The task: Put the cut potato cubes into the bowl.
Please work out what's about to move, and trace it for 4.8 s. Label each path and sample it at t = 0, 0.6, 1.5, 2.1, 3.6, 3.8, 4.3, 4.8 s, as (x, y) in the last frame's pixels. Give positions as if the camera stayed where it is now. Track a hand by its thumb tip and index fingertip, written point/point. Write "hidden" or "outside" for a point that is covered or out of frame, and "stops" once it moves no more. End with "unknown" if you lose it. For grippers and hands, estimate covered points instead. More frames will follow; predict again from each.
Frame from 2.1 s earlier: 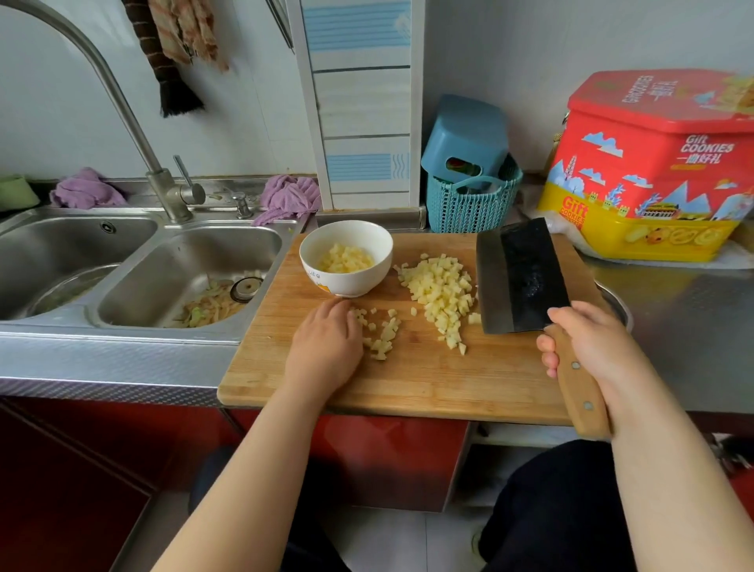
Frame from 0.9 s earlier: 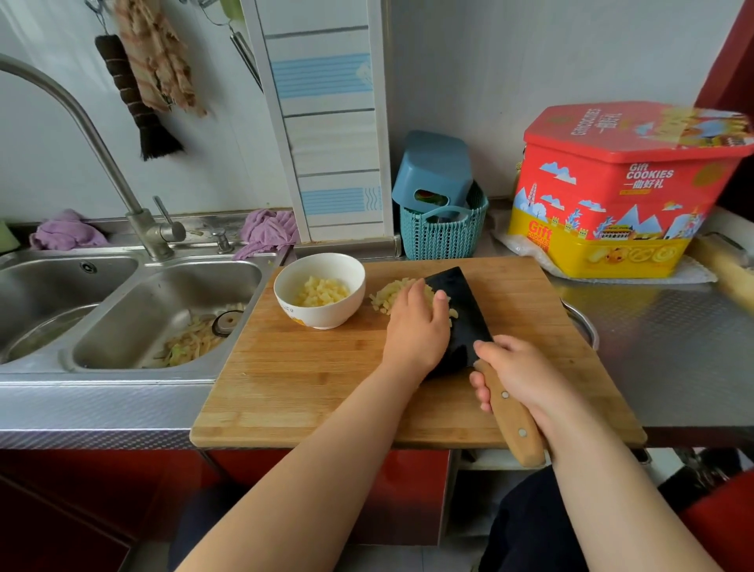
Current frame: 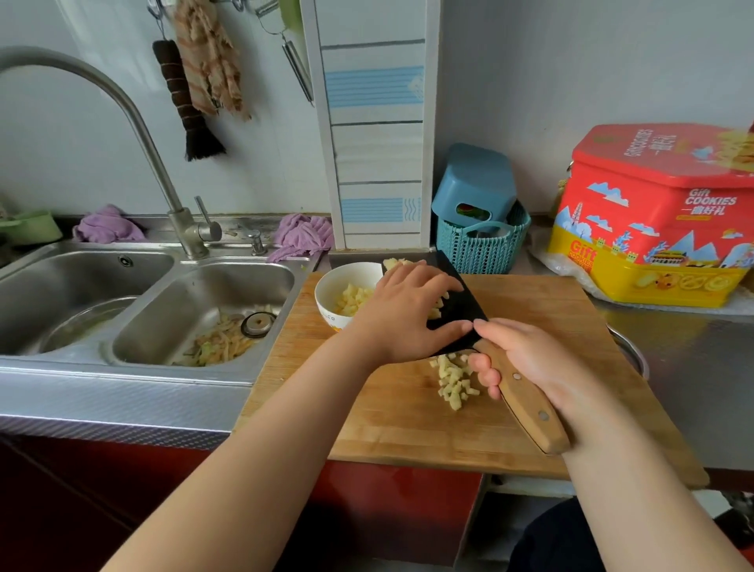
cleaver with wooden handle: (471, 342) (445, 343) (465, 339) (482, 332) (538, 355) (539, 360) (554, 366) (544, 365)
batch of diced potato cubes: (415, 289) hidden hidden (370, 303) stops
left hand: (468, 320)/(457, 283) (422, 281)/(418, 277) (390, 265)/(394, 259) (381, 261)/(367, 284) (330, 313)/(328, 306) (355, 360)/(346, 346) (401, 362)/(399, 345) (420, 356)/(406, 330)
right hand: (467, 323)/(461, 333) (440, 317)/(448, 331) (464, 320)/(464, 330) (482, 313)/(482, 329) (538, 342)/(535, 342) (541, 350)/(537, 345) (555, 354)/(555, 365) (544, 351)/(540, 352)

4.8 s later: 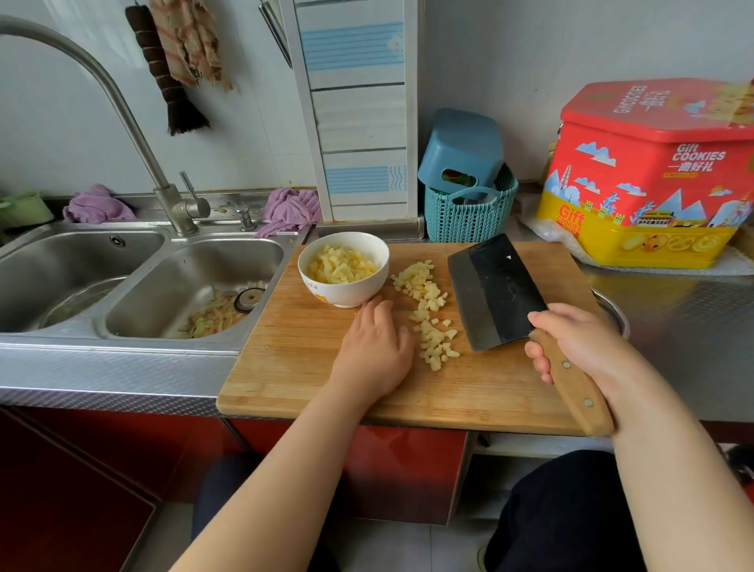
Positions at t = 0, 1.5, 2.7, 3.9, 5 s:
cleaver with wooden handle: (524, 327) (525, 332) (415, 282) (469, 291) (527, 337)
batch of diced potato cubes: (423, 292) (445, 310) hidden (348, 264) (348, 264)
left hand: (402, 322)/(391, 298) (434, 278)/(427, 275) (379, 215)/(384, 216) (351, 242)/(360, 239) (438, 299)/(413, 279)
right hand: (524, 312)/(521, 314) (527, 323)/(522, 318) (420, 270)/(415, 274) (472, 279)/(477, 272) (531, 326)/(530, 331)

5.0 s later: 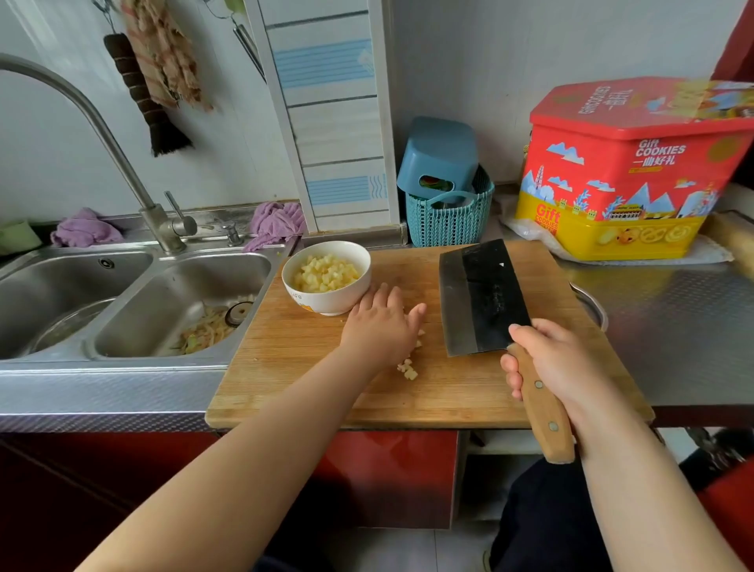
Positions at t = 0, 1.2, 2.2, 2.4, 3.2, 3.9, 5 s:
cleaver with wooden handle: (504, 334) (498, 342) (498, 351) (505, 358) (505, 375) (474, 388) (389, 283)
left hand: (419, 303)/(396, 285) (384, 323)/(364, 307) (391, 289)/(419, 307) (406, 294)/(416, 299) (400, 310)/(416, 315) (405, 290)/(423, 297) (343, 216)/(337, 223)
right hand: (507, 323)/(506, 328) (495, 332)/(498, 325) (496, 336)/(497, 332) (504, 342)/(504, 346) (505, 360)/(505, 357) (466, 374)/(476, 350) (388, 272)/(386, 279)

